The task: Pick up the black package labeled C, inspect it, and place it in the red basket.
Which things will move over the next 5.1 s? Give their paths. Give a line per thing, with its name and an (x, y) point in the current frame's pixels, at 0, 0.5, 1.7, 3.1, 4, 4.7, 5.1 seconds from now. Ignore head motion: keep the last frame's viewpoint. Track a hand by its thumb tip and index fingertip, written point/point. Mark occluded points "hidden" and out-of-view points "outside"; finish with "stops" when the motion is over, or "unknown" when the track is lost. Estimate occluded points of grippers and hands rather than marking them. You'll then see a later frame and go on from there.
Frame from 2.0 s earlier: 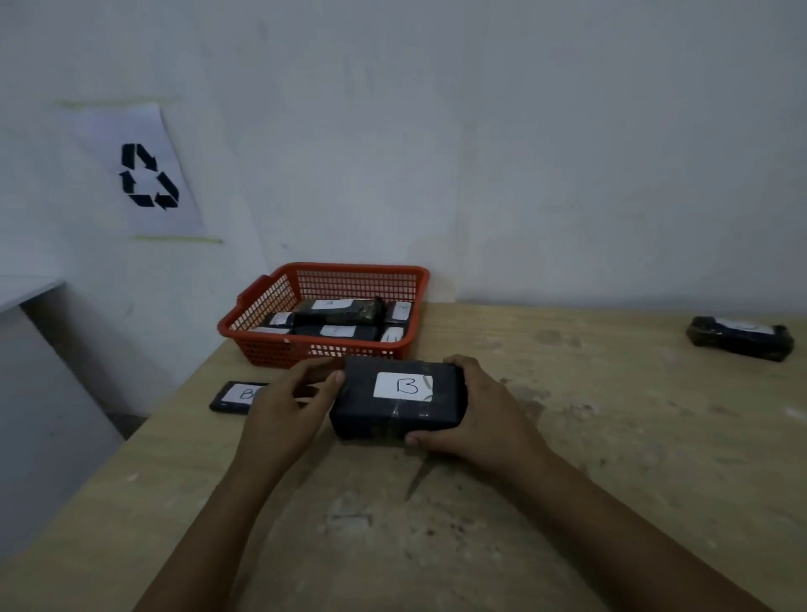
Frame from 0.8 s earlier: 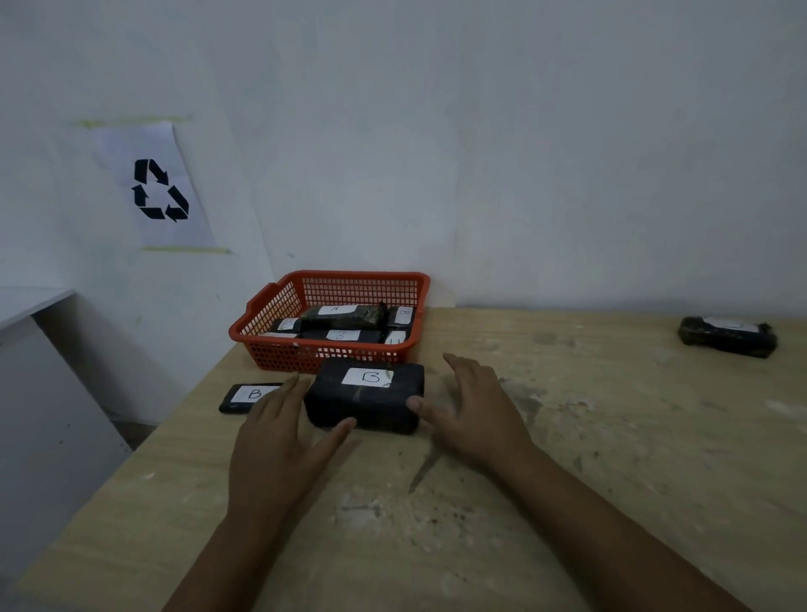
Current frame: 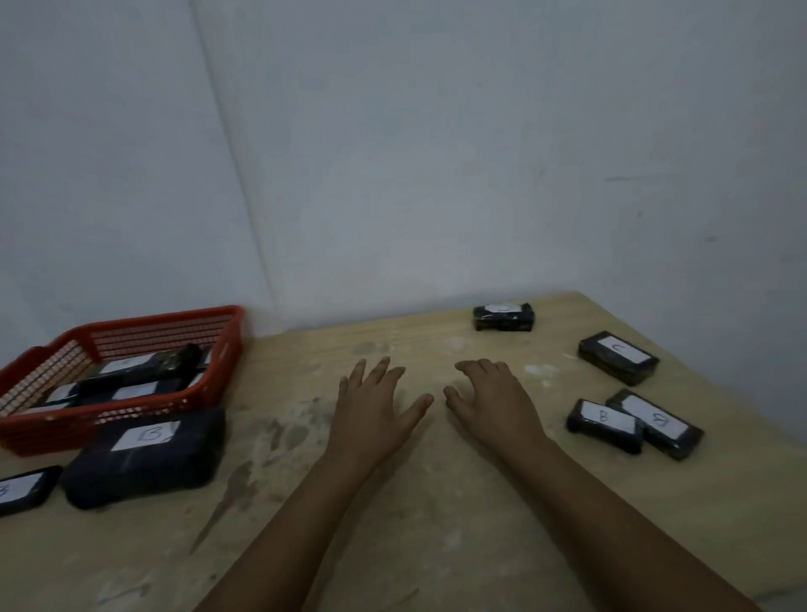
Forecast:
narrow black package labeled C: (503, 317) (503, 317) (383, 350) (381, 357) (383, 372) (389, 394) (388, 393)
left hand: (431, 394)/(404, 364) (481, 357)/(459, 337) (357, 333)/(364, 340) (364, 360)/(369, 351) (365, 359)/(372, 357) (369, 354)/(372, 348) (363, 349)/(374, 351)
right hand: (447, 387)/(457, 363) (505, 325)/(507, 325) (403, 348)/(403, 344) (392, 364)/(390, 361) (386, 359)/(381, 356) (392, 358)/(392, 353) (393, 351)/(391, 355)

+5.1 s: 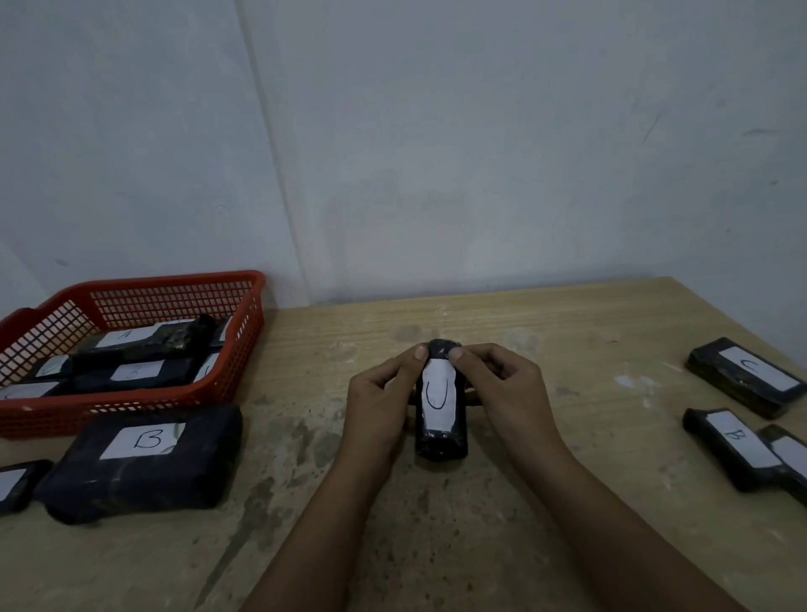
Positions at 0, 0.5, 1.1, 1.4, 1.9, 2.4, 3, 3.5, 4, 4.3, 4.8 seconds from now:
narrow black package labeled C: (440, 400) (445, 391) (439, 341) (445, 325) (437, 331) (437, 335) (440, 355) (446, 372) (446, 396) stops
left hand: (419, 351)/(430, 350) (421, 350)/(421, 335) (424, 354)/(413, 315) (429, 360)/(429, 333) (427, 360)/(424, 346) (433, 363)/(430, 353) (438, 360)/(437, 357) (436, 360)/(438, 356) (431, 356)/(429, 347) stops
right hand: (458, 355)/(453, 358) (460, 349)/(454, 338) (454, 351)/(455, 321) (461, 359)/(459, 342) (453, 357)/(470, 338) (453, 360)/(458, 350) (451, 360)/(450, 355) (457, 362)/(449, 367) (454, 367)/(451, 378) (454, 358)/(449, 368) (459, 353)/(449, 360)

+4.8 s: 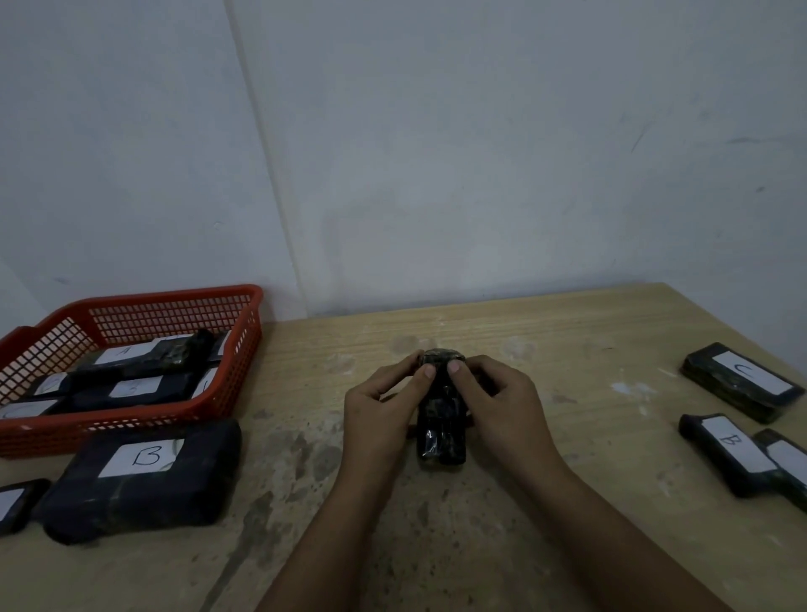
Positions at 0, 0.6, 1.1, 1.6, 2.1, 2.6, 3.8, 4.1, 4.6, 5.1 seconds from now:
narrow black package labeled C: (441, 408) (438, 355) (437, 351) (438, 356) (444, 365) (430, 339) (447, 365) (446, 369) (442, 377) (446, 381)
left hand: (428, 369)/(425, 355) (430, 373)/(414, 341) (428, 372)/(414, 346) (429, 372)/(417, 349) (422, 373)/(422, 360) (428, 371)/(418, 355) (442, 380)/(448, 377) (432, 363)/(423, 351) (433, 368)/(440, 363) (436, 370)/(435, 357)
right hand: (454, 364)/(445, 371) (460, 361)/(460, 334) (449, 371)/(463, 334) (456, 371)/(458, 340) (452, 374)/(454, 357) (442, 373)/(452, 369) (458, 369)/(465, 391) (456, 371)/(465, 393) (460, 368)/(460, 377) (458, 369)/(462, 372)

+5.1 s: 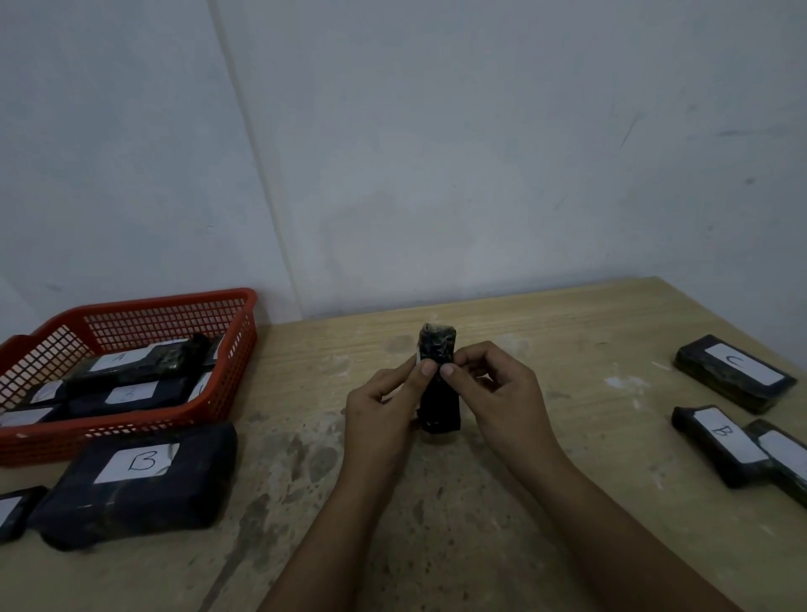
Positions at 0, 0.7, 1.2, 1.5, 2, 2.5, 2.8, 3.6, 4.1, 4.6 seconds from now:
narrow black package labeled C: (438, 379) (432, 389) (432, 370) (440, 364) (443, 362) (434, 364) (421, 354) (428, 339) (439, 354) (447, 353)
left hand: (427, 368)/(427, 355) (420, 356)/(421, 353) (437, 371)/(417, 345) (435, 371)/(423, 347) (432, 377)/(421, 351) (428, 374)/(416, 349) (424, 363)/(397, 344) (421, 370)/(411, 348) (433, 378)/(412, 348) (439, 378)/(419, 341)
right hand: (449, 367)/(453, 370) (447, 368)/(449, 374) (455, 358)/(447, 373) (450, 367)/(456, 385) (457, 365)/(456, 374) (448, 367)/(441, 376) (440, 375)/(435, 380) (442, 377)/(444, 375) (448, 372)/(466, 359) (468, 368)/(467, 353)

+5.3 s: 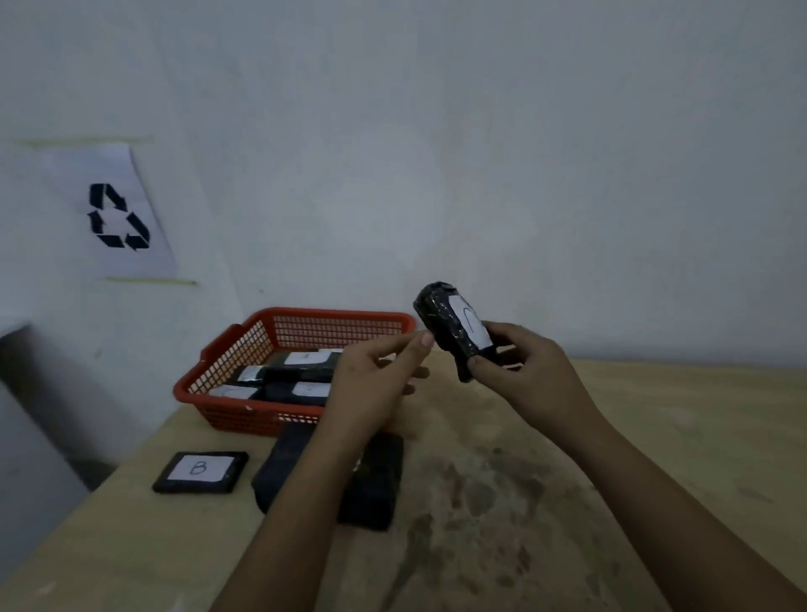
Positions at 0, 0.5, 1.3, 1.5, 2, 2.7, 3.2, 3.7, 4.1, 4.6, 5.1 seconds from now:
narrow black package labeled C: (455, 328) (370, 306) (343, 329) (342, 332) (340, 333) (340, 343) stops
left hand: (425, 333)/(428, 331) (311, 343)/(312, 340) (329, 341)/(327, 348) (328, 343)/(326, 356) (329, 341)/(324, 355) (327, 349)/(308, 368) (322, 341)/(302, 346) (294, 397)/(306, 352) (292, 391)/(299, 342) (299, 385)/(303, 339) (324, 359)/(319, 327)
right hand: (471, 364)/(469, 326) (375, 324)/(373, 299) (353, 342)/(351, 318) (355, 346)/(355, 326) (344, 344)/(343, 319) (346, 344)/(333, 327) (342, 348)/(347, 331) (319, 375)/(327, 341) (327, 394)/(327, 349) (325, 391)/(329, 350) (348, 344)/(353, 306)

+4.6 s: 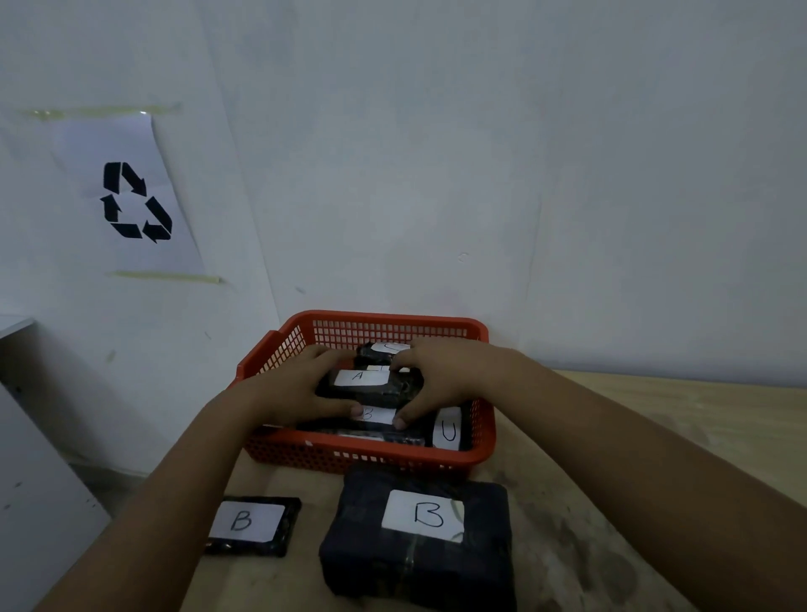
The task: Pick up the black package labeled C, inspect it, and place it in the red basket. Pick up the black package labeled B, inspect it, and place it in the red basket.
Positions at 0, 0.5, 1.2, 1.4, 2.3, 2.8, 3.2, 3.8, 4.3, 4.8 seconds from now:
small black package labeled B: hidden hidden outside outside outside outside (778, 476) (792, 456) (787, 465) (794, 479)
left hand: (365, 413)/(358, 351) (401, 383)/(381, 339) outside/(700, 395) outside outside outside (727, 465)/(707, 446) (757, 473)/(746, 473) (756, 481)/(746, 479) (765, 476)/(753, 466)
right hand: (395, 420)/(391, 366) (427, 363)/(427, 314) (787, 449)/(774, 410) outside outside outside (799, 515)/(800, 477) (798, 497)/(788, 477) (795, 492)/(785, 491) (798, 492)/(794, 494)

